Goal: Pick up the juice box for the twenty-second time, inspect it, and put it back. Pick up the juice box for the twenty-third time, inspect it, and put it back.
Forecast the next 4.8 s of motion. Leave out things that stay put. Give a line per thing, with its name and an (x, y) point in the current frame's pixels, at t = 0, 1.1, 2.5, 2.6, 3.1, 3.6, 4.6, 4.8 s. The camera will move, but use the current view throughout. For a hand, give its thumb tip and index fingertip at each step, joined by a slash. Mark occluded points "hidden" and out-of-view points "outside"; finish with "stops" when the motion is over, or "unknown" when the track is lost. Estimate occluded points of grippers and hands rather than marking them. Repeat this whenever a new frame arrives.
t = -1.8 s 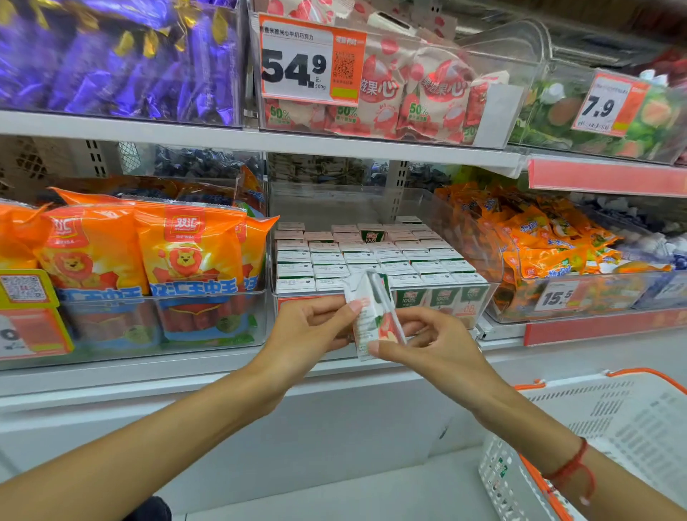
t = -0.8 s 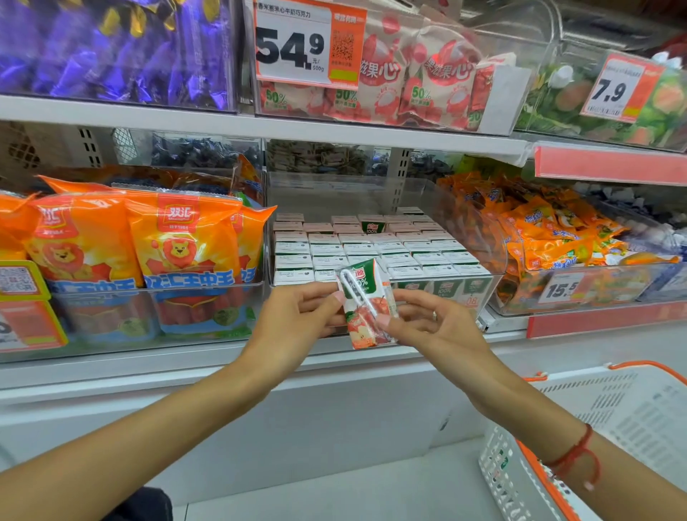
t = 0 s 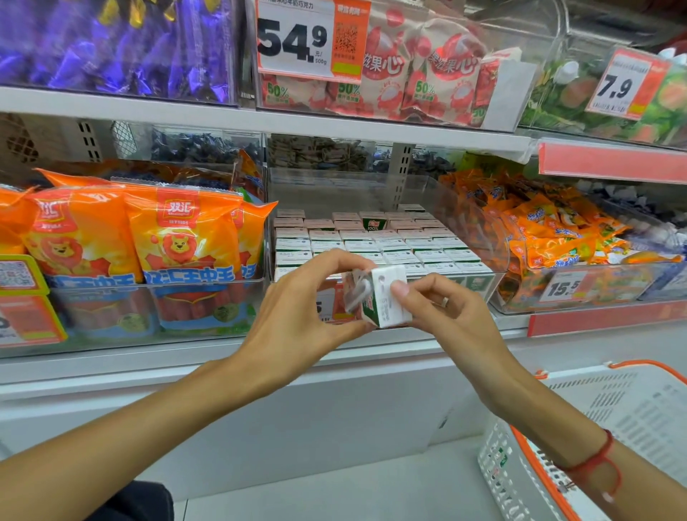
small apple juice box: (378, 297) (368, 295) (382, 288) (383, 302) (414, 285) (393, 255) (383, 217) (387, 221)
left hand: (379, 322)/(374, 266) (355, 262)/(359, 270) (360, 257)/(362, 273) (360, 264)/(363, 287) (394, 309)/(395, 253) (376, 281)/(383, 227) (379, 228)/(370, 213) (379, 226)/(379, 218)
right hand: (402, 293)/(393, 304) (391, 299)/(380, 269) (411, 279)/(401, 301) (411, 284)/(410, 315) (392, 321)/(397, 272) (391, 284)/(393, 230) (427, 256)/(410, 249) (428, 255)/(411, 250)

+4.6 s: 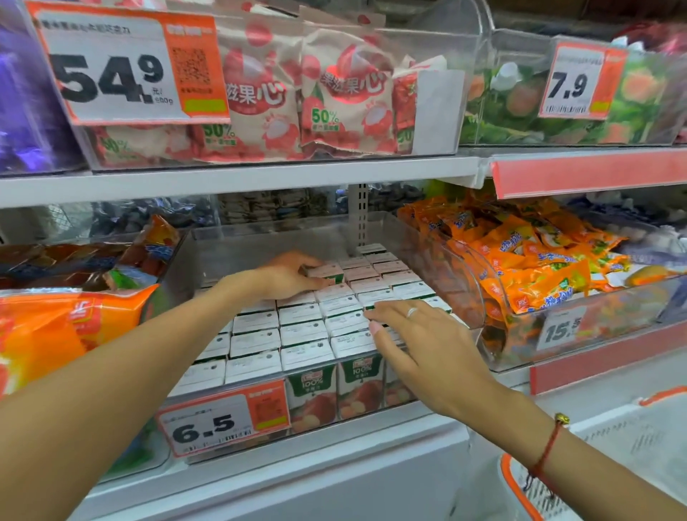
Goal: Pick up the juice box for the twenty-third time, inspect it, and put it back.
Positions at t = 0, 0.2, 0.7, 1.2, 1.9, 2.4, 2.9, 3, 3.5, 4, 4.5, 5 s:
small apple juice box: (325, 275) (330, 279) (330, 292) stops
small apple juice box: (322, 275) (322, 275) (322, 275) (327, 265) (286, 424) (311, 497) (282, 459) (267, 473) (266, 514) (275, 472) (269, 458) (236, 502)
left hand: (330, 284)/(322, 265) (330, 282)/(332, 270) (330, 270)/(328, 260) (328, 263)/(327, 263) (265, 329)/(298, 357) (315, 428)/(315, 388) (279, 394)/(275, 367) (291, 397)/(283, 402) (299, 427)/(311, 401) (318, 428)/(300, 404) (282, 406)/(289, 393) (305, 510)/(299, 388)
right hand: (376, 325)/(362, 311) (376, 323)/(363, 312) (363, 362)/(364, 336) (364, 361)/(366, 335) (317, 375)/(318, 374) (331, 413)/(325, 424) (304, 473)/(319, 412) (286, 493)/(314, 420) (314, 454)/(312, 428) (290, 502)/(328, 410) (305, 485)/(334, 409) (323, 436)/(312, 423)

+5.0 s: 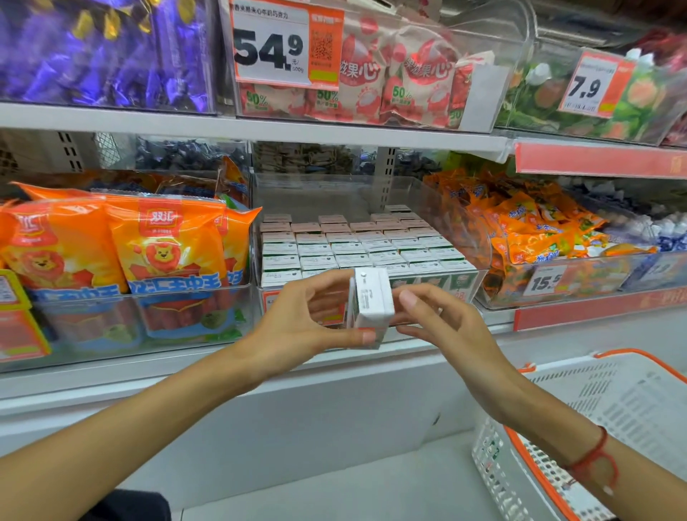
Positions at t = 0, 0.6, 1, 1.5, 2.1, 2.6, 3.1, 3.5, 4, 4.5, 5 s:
small apple juice box: (369, 306) (360, 295) (367, 308) (360, 298) (385, 281) (362, 275) (360, 263) (376, 290) (361, 184) (358, 210) (358, 219)
left hand: (381, 340)/(377, 275) (365, 300)/(368, 258) (356, 270)/(360, 291) (366, 288)/(339, 253) (380, 303)/(367, 246) (346, 276)/(360, 283) (374, 284)/(367, 236) (378, 307)/(387, 253) (370, 193)/(356, 170) (364, 214)/(359, 198) (359, 219)/(357, 212)
right hand: (401, 295)/(384, 296) (382, 327)/(374, 276) (395, 302)/(373, 300) (374, 324)/(372, 305) (381, 318)/(407, 268) (405, 281)/(401, 266) (398, 296)/(410, 238) (387, 301)/(388, 256) (404, 276)/(395, 258) stops

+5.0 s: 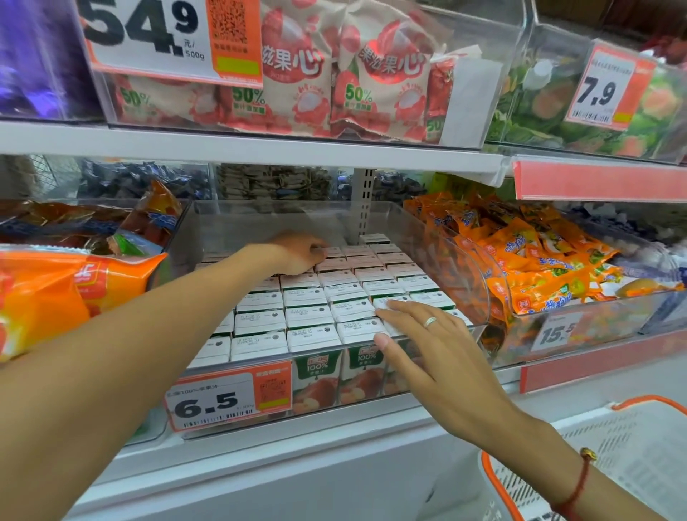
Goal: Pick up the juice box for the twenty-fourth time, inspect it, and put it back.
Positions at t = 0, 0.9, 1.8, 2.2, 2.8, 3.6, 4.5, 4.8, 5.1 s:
small apple juice box: (327, 251) hidden hidden (310, 273) stops
small apple juice box: (403, 361) (403, 361) (403, 291) (333, 462) (298, 427) (314, 455) (303, 426) (317, 405) (323, 412)
left hand: (327, 251)/(327, 242) (410, 330)/(373, 324) (362, 236)/(367, 259) (302, 379)/(327, 401) (275, 376)/(294, 365) (319, 425)/(330, 387) (303, 410)/(309, 369) (298, 394)/(306, 368) (323, 404)/(316, 377)
right hand: (377, 338)/(368, 308) (455, 363)/(444, 327) (448, 329)/(418, 319) (338, 394)/(322, 415) (307, 478)/(289, 431) (330, 429)/(338, 460) (304, 464)/(321, 416) (310, 465)/(320, 404) (285, 488)/(329, 405)

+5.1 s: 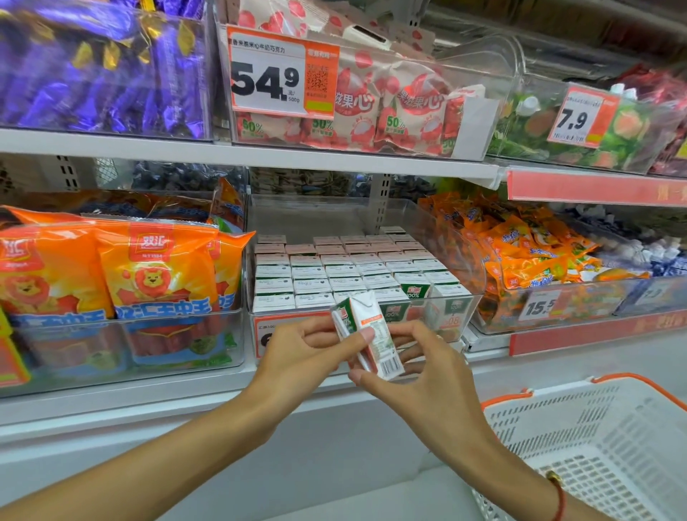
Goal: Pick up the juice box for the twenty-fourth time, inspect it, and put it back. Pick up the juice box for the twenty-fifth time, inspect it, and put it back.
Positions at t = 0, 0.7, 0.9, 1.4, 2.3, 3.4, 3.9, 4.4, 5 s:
small apple juice box: (368, 336) (371, 332) (363, 331) (377, 323) (365, 329) (372, 338) (378, 286) (420, 267) (428, 306)
left hand: (371, 327)/(362, 316) (364, 327)/(362, 310) (369, 335)/(359, 300) (364, 341)/(373, 299) (344, 298)/(351, 315) (371, 353)/(363, 314) (377, 299)/(367, 260) (421, 270)/(417, 243) (428, 305)/(426, 290)
right hand: (350, 373)/(372, 331) (359, 363)/(381, 323) (358, 356)/(375, 316) (409, 321)/(392, 317) (393, 318)/(376, 316) (395, 347)/(388, 309) (414, 303)/(414, 269) (450, 316)/(442, 285) (448, 322)/(441, 287)

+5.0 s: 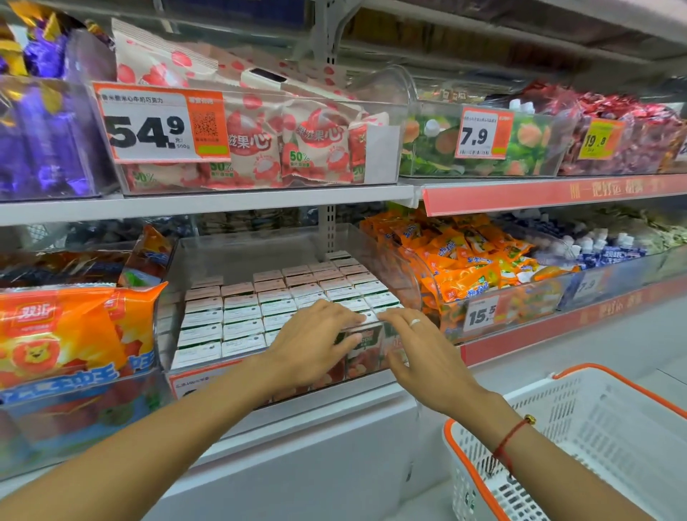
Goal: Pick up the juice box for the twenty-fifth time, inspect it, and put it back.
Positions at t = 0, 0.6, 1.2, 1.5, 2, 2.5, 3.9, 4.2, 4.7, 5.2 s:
small apple juice box: (353, 305) (353, 305) (352, 305) (352, 294) (325, 350) (278, 384) (259, 385) (269, 376) (273, 376) (266, 374)
left hand: (363, 331)/(364, 314) (293, 354)/(298, 332) (290, 344)/(297, 320) (287, 346)/(294, 321) (282, 338)/(292, 311) (270, 372)/(276, 360) (259, 370)/(270, 364) (259, 368)/(272, 350) (262, 365)/(272, 351) (255, 358)/(265, 343)
right hand: (388, 346)/(377, 310) (346, 307)/(346, 297) (336, 314)/(338, 302) (348, 292)/(344, 278) (333, 305)/(321, 311) (290, 334)/(282, 339) (268, 397)/(273, 377) (267, 415)/(269, 376) (259, 417)/(277, 379) (273, 390)/(268, 376)

